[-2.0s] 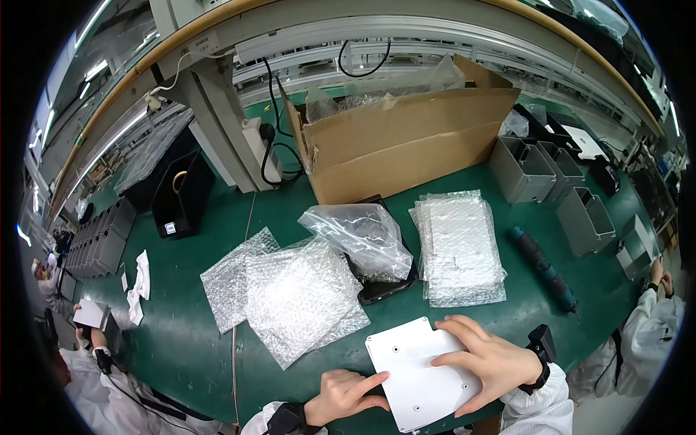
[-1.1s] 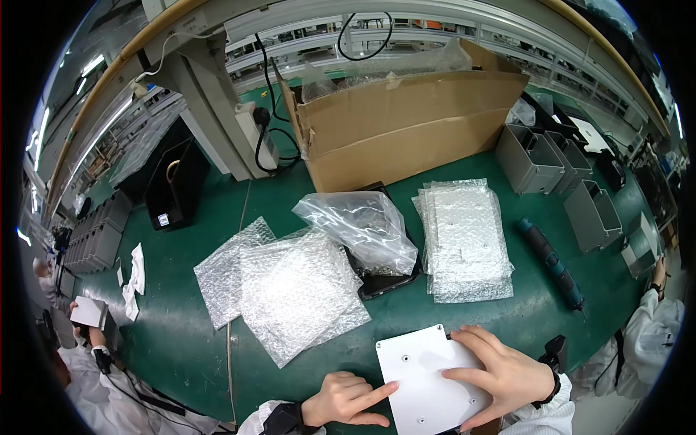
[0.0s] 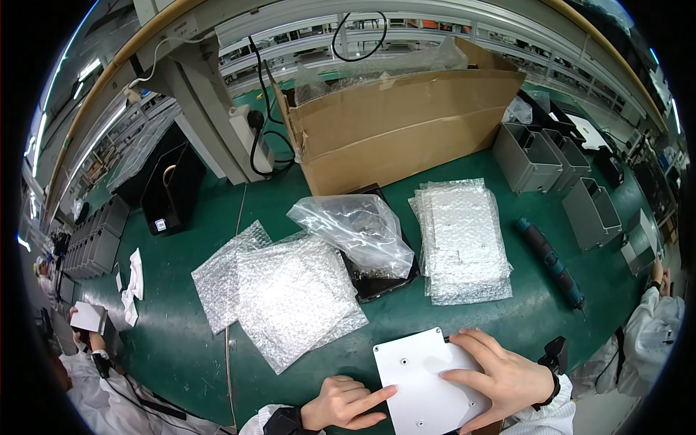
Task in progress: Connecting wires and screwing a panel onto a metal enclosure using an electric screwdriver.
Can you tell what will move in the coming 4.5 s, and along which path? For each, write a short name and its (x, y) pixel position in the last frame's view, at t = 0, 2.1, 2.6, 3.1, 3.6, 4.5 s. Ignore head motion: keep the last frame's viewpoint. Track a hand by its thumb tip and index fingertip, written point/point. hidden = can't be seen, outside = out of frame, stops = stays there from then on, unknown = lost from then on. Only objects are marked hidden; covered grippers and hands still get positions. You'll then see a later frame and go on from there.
teal and black electric screwdriver: (549, 261) (549, 261) (534, 249) (615, 235) (640, 270) (616, 279)
left hand: (385, 410)/(395, 384) (355, 401)/(359, 375) (247, 305)/(258, 292) (349, 274)/(359, 259) (428, 329)/(423, 315) (429, 331)/(421, 318)
right hand: (471, 427)/(452, 373) (494, 408)/(472, 326) (540, 279)/(557, 261) (600, 251)/(589, 242) (544, 332)/(566, 274) (498, 325)/(538, 284)

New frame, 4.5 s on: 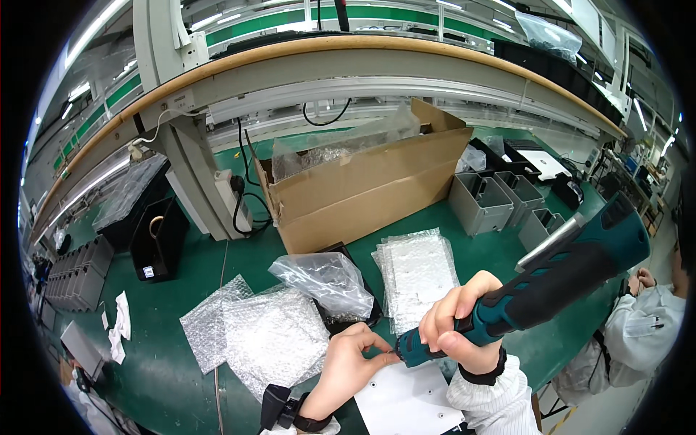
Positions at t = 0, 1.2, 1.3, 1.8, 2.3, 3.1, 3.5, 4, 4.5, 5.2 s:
teal and black electric screwdriver: (533, 294) (496, 267) (495, 268) (484, 265) (551, 309) (555, 322) (571, 330) (539, 277) (539, 279) (531, 273)
left hand: (395, 361)/(386, 350) (391, 356)/(391, 352) (388, 355)/(391, 351) (387, 356)/(390, 353) (380, 345)/(385, 339) (397, 361)/(394, 335) (412, 370)/(417, 353) (414, 369)/(428, 346) (415, 370)/(430, 342) (386, 336)/(396, 330)
right hand: (434, 341)/(464, 308) (393, 351)/(422, 311) (393, 352)/(423, 314) (392, 354)/(413, 313) (497, 337)/(497, 301) (523, 351)/(515, 314) (492, 368)/(512, 326) (447, 337)/(465, 315) (437, 346)/(456, 322) (431, 347)/(455, 322)

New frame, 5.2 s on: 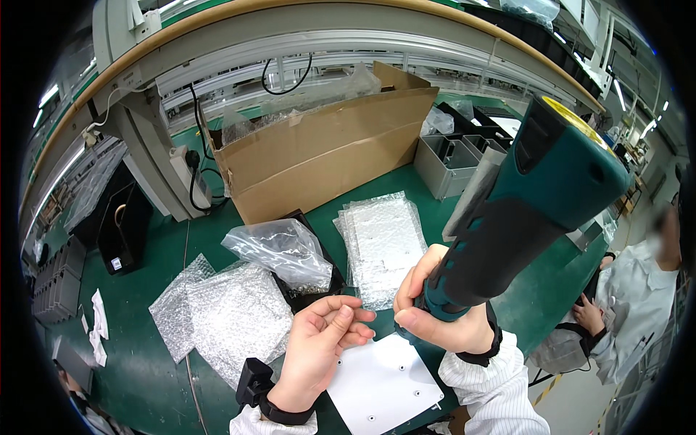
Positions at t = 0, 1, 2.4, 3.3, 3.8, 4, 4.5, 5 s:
teal and black electric screwdriver: (506, 231) (572, 310) (575, 393) (565, 400) (560, 411) (556, 407) (557, 406) (562, 416)
left hand: (347, 309)/(358, 302) (387, 353)/(393, 341) (430, 404)/(444, 391) (431, 409)/(439, 394) (436, 410)/(442, 386) (435, 411)/(440, 387) (433, 412)/(441, 386) (418, 384)/(425, 379)
right hand: (393, 319)/(419, 290) (506, 359)/(520, 306) outside/(502, 396) outside/(506, 396) outside/(496, 407) outside/(498, 396) outside/(494, 397) outside/(538, 404)

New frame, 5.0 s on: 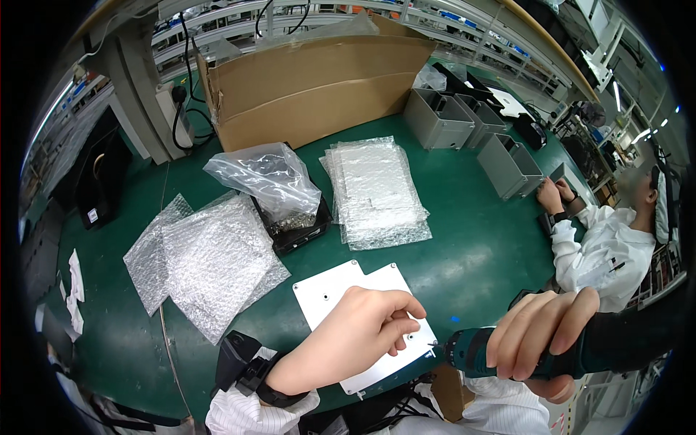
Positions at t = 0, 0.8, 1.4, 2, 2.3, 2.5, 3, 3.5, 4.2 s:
teal and black electric screwdriver: (587, 346) (606, 358) (604, 357) (583, 376) (522, 409) (486, 428) outside outside (615, 286)
left hand: (414, 326)/(420, 321) (410, 336)/(432, 311) (413, 340)/(433, 314) (398, 371)/(399, 357) (357, 385)/(358, 379) (360, 382)/(354, 377) (363, 372)/(377, 370) (373, 355)/(389, 352) (285, 200)/(284, 198)
right hand: (539, 396)/(561, 333) (596, 393)/(603, 345) (600, 389)/(606, 345) (572, 421)/(585, 364) outside/(474, 398) outside/(443, 403) outside outside/(408, 428) (656, 290)/(647, 267)

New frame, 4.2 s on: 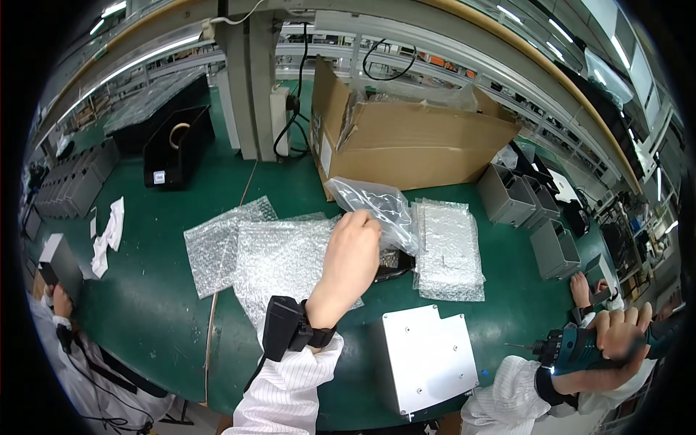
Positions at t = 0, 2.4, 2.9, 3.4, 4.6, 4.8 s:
teal and black electric screwdriver: (614, 343) hidden hidden (462, 292) (525, 239) (522, 245)
left hand: (382, 240)/(380, 238) (426, 312)/(411, 298) (423, 301)/(411, 287) (418, 319)/(409, 304) (387, 316)/(386, 315) (381, 314)/(379, 312)

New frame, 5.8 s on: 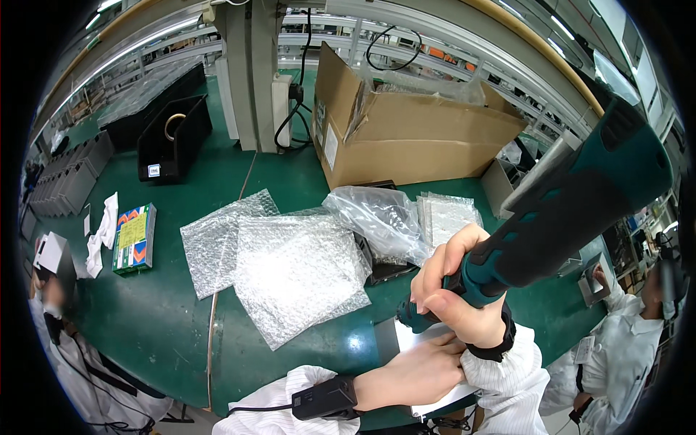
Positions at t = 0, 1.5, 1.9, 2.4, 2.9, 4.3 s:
teal and black electric screwdriver: (538, 234) (535, 230) (531, 220) (609, 345) (599, 373) (596, 376)
right hand: (415, 301)/(444, 264) (412, 290)/(435, 281) (414, 314)/(433, 265) (564, 385)/(581, 346) (562, 407)/(574, 375) (543, 407)/(562, 375)

